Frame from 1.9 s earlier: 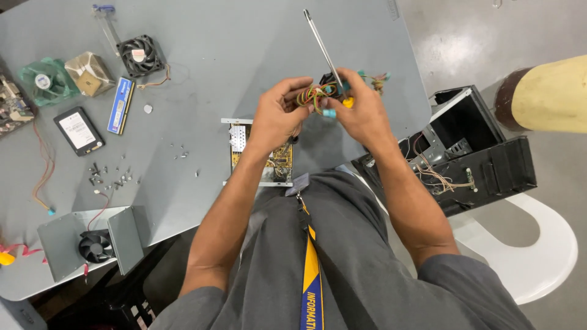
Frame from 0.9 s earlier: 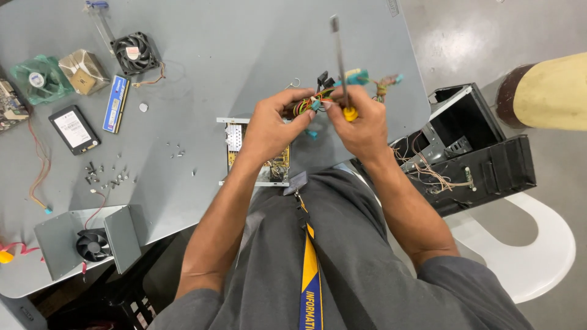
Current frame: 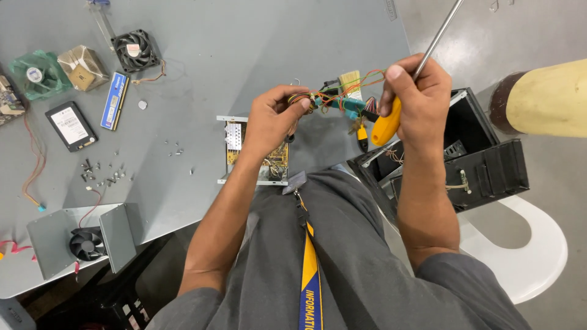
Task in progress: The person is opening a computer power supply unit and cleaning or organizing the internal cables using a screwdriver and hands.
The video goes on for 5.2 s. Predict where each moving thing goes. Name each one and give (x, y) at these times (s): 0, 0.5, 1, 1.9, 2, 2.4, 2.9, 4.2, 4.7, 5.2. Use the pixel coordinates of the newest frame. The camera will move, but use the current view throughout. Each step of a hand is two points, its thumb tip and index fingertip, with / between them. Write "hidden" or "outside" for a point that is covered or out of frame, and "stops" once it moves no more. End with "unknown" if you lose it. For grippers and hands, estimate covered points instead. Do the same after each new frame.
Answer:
yellow-handled screwdriver: (411, 81) (309, 150) (308, 175) (389, 102) (385, 100) (388, 97) (396, 97) (360, 145) (374, 139) (390, 136)
multicolored power supply cable bundle: (330, 99) (327, 101) (323, 100) (326, 124) (327, 125) (329, 116) (332, 114) (327, 115) (328, 116) (330, 120)
left hand: (306, 102)/(308, 94) (308, 89)/(312, 81) (297, 90)/(303, 82) (307, 125)/(319, 112) (310, 125)/(323, 114) (297, 108)/(312, 102) (305, 104)/(315, 97) (298, 102)/(306, 97) (299, 93)/(308, 106) (308, 93)/(314, 109)
right hand: (391, 67)/(396, 78) (309, 171)/(305, 167) (312, 181)/(302, 153) (366, 100)/(363, 97) (365, 95)/(362, 94) (369, 92)/(364, 93) (375, 88)/(372, 89) (363, 150)/(352, 148) (377, 142)/(373, 144) (381, 135)/(387, 145)

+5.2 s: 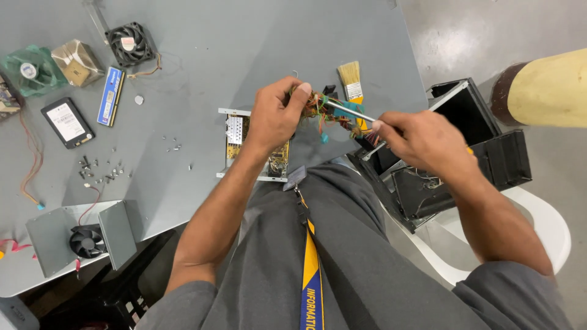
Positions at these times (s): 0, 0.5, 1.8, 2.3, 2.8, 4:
yellow-handled screwdriver: (390, 126) (370, 134) (371, 136) (344, 137) (342, 133) (390, 92)
multicolored power supply cable bundle: (328, 111) (322, 118) (319, 122) (314, 117) (309, 115) (302, 92)
left hand: (305, 83)/(311, 101) (303, 80)/(311, 96) (283, 70)/(296, 93) (271, 68)/(286, 88) (272, 57)/(285, 83) (250, 61)/(268, 76)
right hand: (381, 126)/(386, 136) (365, 132)/(367, 147) (357, 128)/(367, 147) (336, 124)/(342, 148) (335, 122)/(336, 142) (394, 64)/(377, 75)

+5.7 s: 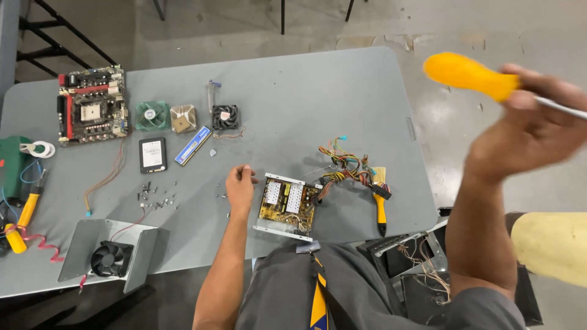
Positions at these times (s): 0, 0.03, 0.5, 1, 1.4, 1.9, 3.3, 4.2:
left hand: (247, 169)/(250, 171) (247, 170)/(251, 172) (246, 176)/(248, 177) (246, 181)/(250, 182) (249, 177)/(252, 179) (307, 153)/(304, 148) (345, 155)/(346, 153) (333, 137)/(334, 148)

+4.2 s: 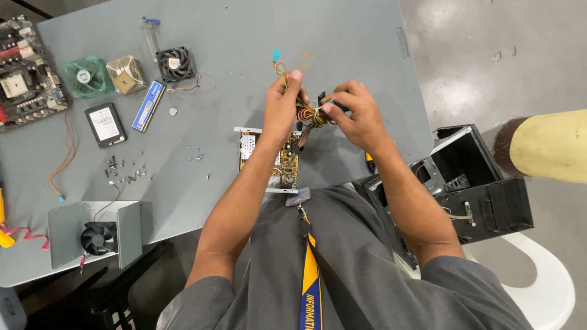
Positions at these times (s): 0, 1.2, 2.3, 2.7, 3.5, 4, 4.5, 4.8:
multicolored power supply cable bundle: (310, 110) (305, 110) (322, 114) (322, 118) (342, 120) (337, 118) (333, 124) (321, 131)
left hand: (298, 75)/(302, 88) (312, 119)/(309, 113) (307, 107)/(314, 112) (313, 113)/(313, 112) (339, 119)/(334, 114) (335, 112)/(334, 105) outside outside
right hand: (325, 103)/(323, 103) (322, 124)/(324, 109) (326, 110)/(327, 116) (326, 105)/(327, 118) (335, 117)/(336, 106) (342, 105)/(344, 103) (343, 116)/(342, 116) (325, 131)/(327, 127)

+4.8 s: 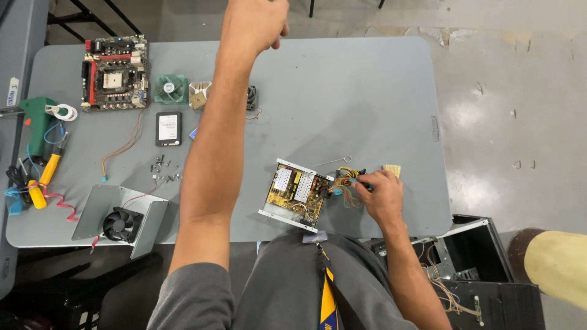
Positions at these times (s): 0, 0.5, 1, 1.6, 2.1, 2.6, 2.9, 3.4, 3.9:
multicolored power supply cable bundle: (349, 183) (356, 183) (383, 160) (392, 146) (379, 145) (367, 145) stops
left hand: (274, 7)/(280, 33) (275, 13)/(262, 30) (270, 153)/(271, 143) (287, 145)/(283, 129) unknown
right hand: (355, 183)/(358, 180) (367, 185)/(364, 185) (393, 137)/(392, 145) (409, 130)/(406, 133) (399, 140)/(403, 133) (418, 167)/(410, 168) (422, 168)/(406, 172) (417, 167)/(405, 174) (415, 167)/(407, 176)

